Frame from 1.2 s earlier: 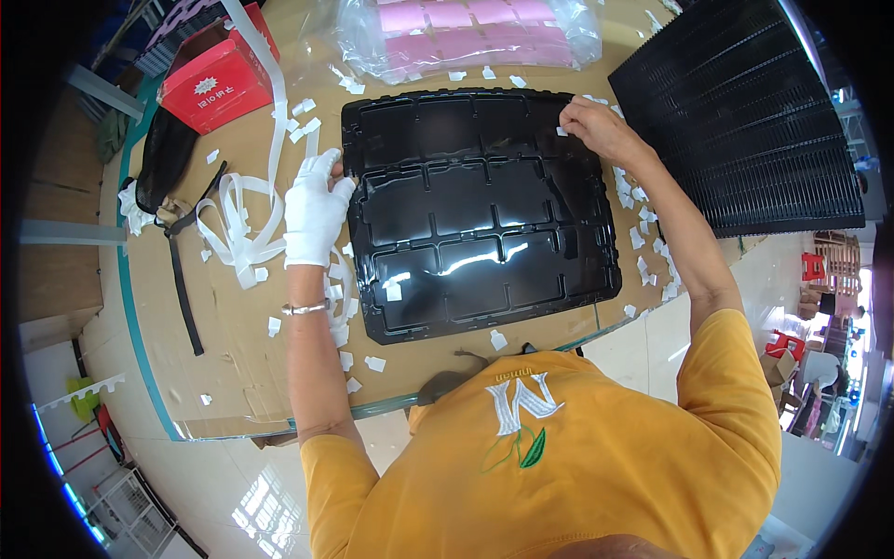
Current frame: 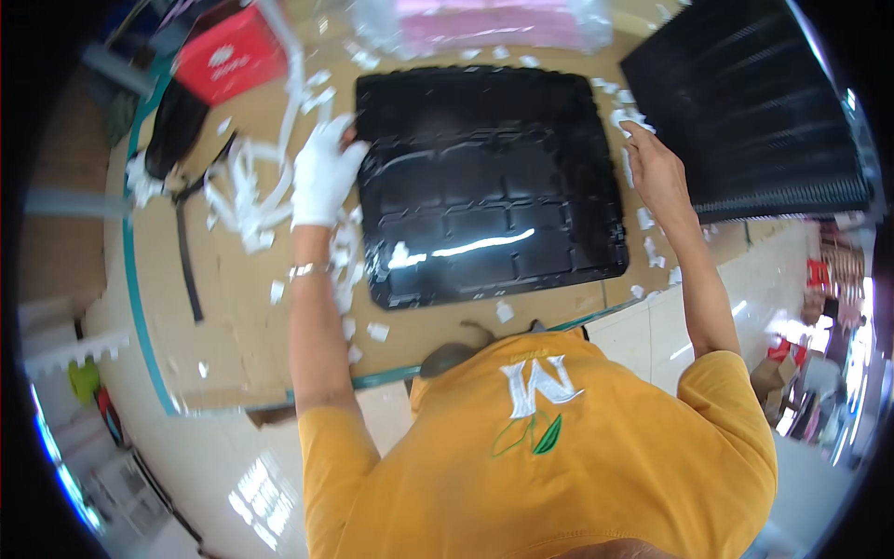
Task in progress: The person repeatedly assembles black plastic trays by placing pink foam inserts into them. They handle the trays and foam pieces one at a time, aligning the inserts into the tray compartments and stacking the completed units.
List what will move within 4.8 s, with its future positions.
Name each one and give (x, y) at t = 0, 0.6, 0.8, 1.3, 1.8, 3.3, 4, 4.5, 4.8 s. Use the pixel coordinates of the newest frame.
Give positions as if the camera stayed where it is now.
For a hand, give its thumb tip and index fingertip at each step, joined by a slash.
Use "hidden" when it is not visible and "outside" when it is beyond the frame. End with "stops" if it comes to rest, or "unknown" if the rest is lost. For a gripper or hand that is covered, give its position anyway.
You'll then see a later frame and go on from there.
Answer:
pink foam insert sheet: (482, 14) (482, 14) (482, 14) (482, 14) (482, 14) (484, 3) (497, 2) outside (507, 14)
left hand: (363, 142)/(352, 115) (373, 131)/(365, 110) (370, 133)/(363, 108) (370, 130)/(363, 106) (370, 130)/(365, 109) (414, 21)/(403, 17) outside outside outside/(375, 16)
right hand: (627, 148)/(622, 132) (418, 246)/(421, 237) (422, 244)/(418, 234) (421, 247)/(419, 238) (421, 240)/(425, 233) (562, 23)/(570, 14) outside (599, 8)/(597, 10) (610, 54)/(599, 49)

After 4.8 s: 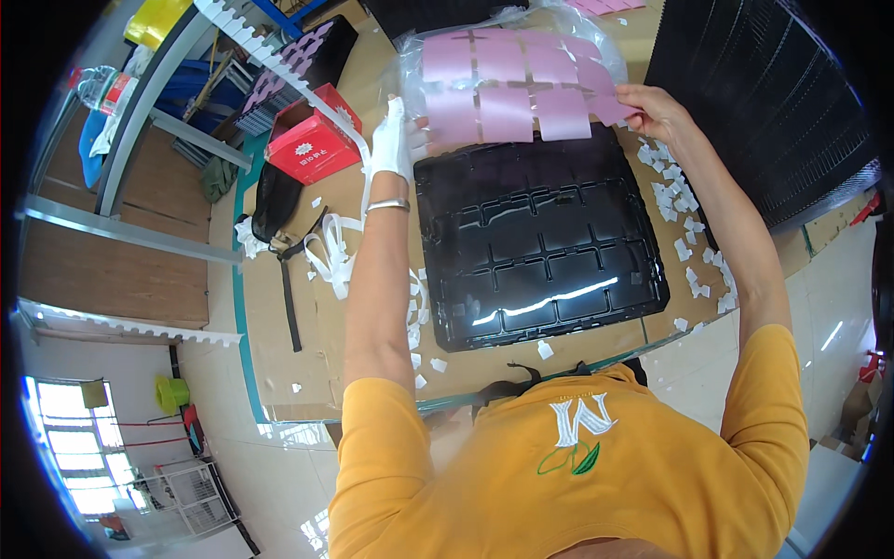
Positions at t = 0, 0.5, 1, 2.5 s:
pink foam insert sheet: (517, 84) (538, 164) (533, 217) (538, 238)
left hand: (399, 96)/(414, 112) (442, 234)/(428, 212) (441, 294)/(415, 268) (435, 321)/(421, 297)
right hand: (616, 91)/(608, 89) (645, 197)/(639, 176) (641, 246)/(646, 211) (673, 259)/(671, 229)

